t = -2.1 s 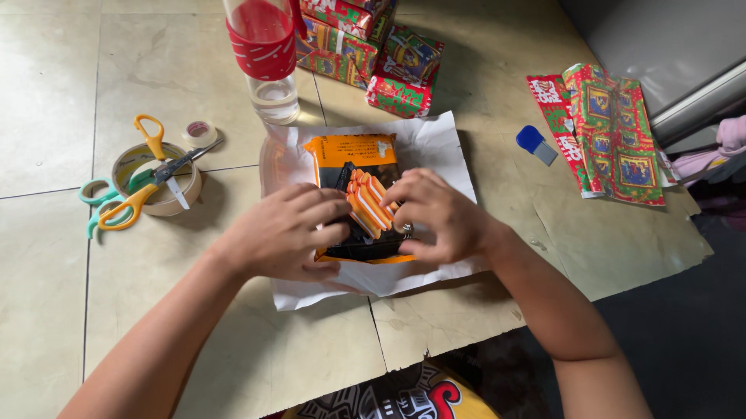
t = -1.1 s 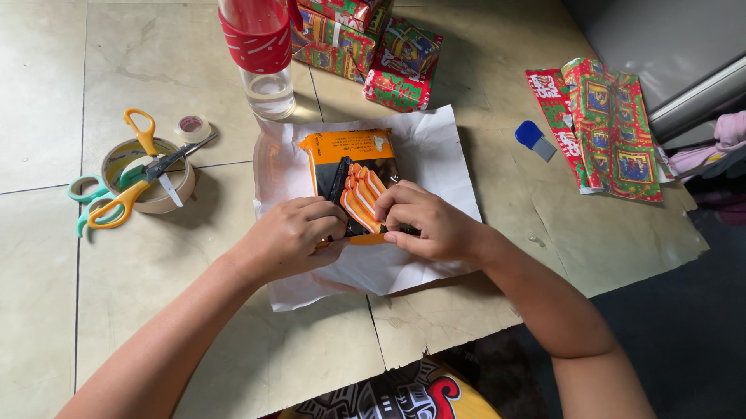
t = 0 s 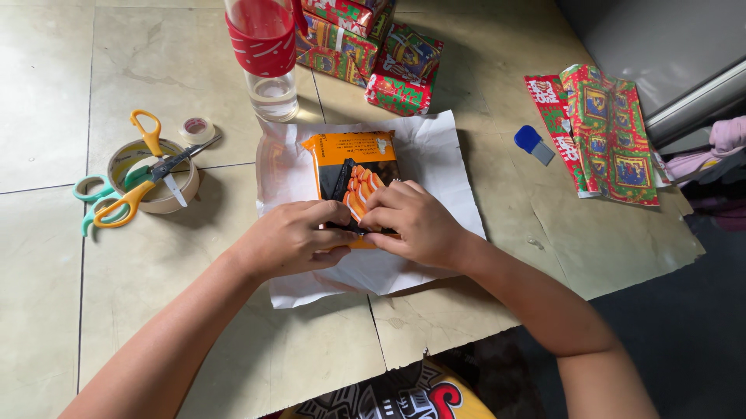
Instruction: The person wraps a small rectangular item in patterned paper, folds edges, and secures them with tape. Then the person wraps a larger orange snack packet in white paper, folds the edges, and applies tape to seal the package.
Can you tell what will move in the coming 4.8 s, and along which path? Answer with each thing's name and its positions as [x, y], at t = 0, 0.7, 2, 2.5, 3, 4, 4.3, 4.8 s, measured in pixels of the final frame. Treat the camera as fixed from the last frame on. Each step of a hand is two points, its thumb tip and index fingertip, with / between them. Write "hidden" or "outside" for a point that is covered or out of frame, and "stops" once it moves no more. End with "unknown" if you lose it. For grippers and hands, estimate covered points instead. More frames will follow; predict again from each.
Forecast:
right hand: [372, 240]/[369, 227] [375, 236]/[378, 233] [369, 241]/[357, 237] [372, 241]/[356, 236] [371, 239]/[368, 232] [378, 233]/[378, 224] [394, 240]/[387, 226] [396, 235]/[393, 227]

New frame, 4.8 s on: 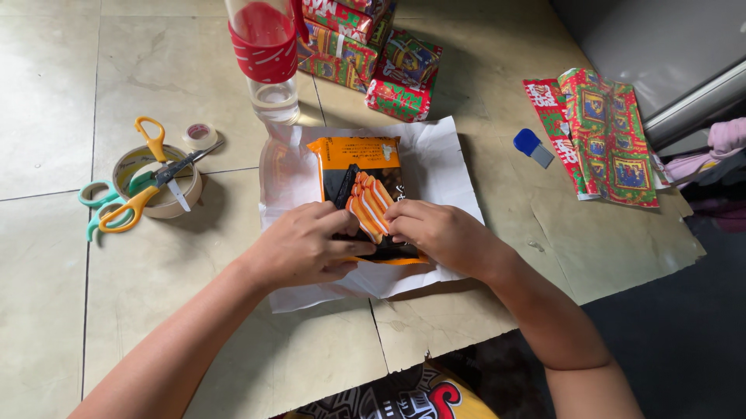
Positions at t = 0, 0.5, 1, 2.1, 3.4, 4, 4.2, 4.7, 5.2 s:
right hand: [399, 240]/[397, 232] [400, 237]/[394, 230] [400, 238]/[391, 230] [391, 246]/[397, 224] [397, 230]/[400, 221] [400, 223]/[400, 217] [400, 225]/[399, 212] [398, 223]/[401, 217] [395, 235]/[402, 225]

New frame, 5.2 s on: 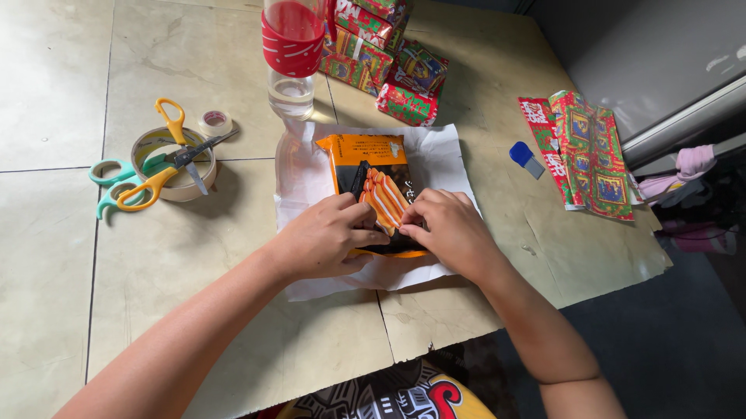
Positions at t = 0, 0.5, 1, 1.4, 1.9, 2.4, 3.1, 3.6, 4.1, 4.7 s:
left hand: [364, 262]/[386, 243] [364, 261]/[387, 241] [368, 262]/[393, 211] [368, 261]/[388, 220] [371, 262]/[386, 223] [373, 262]/[383, 225] [375, 263]/[386, 223] [369, 260]/[379, 233] [369, 245]/[372, 229] [374, 245]/[370, 234]
right hand: [402, 231]/[409, 222] [405, 226]/[407, 217] [404, 220]/[409, 220] [399, 224]/[405, 223] [398, 227]/[406, 223] [401, 230]/[397, 219] [389, 253]/[389, 245] [416, 251]/[425, 242] [401, 250]/[409, 210] [400, 244]/[413, 194]

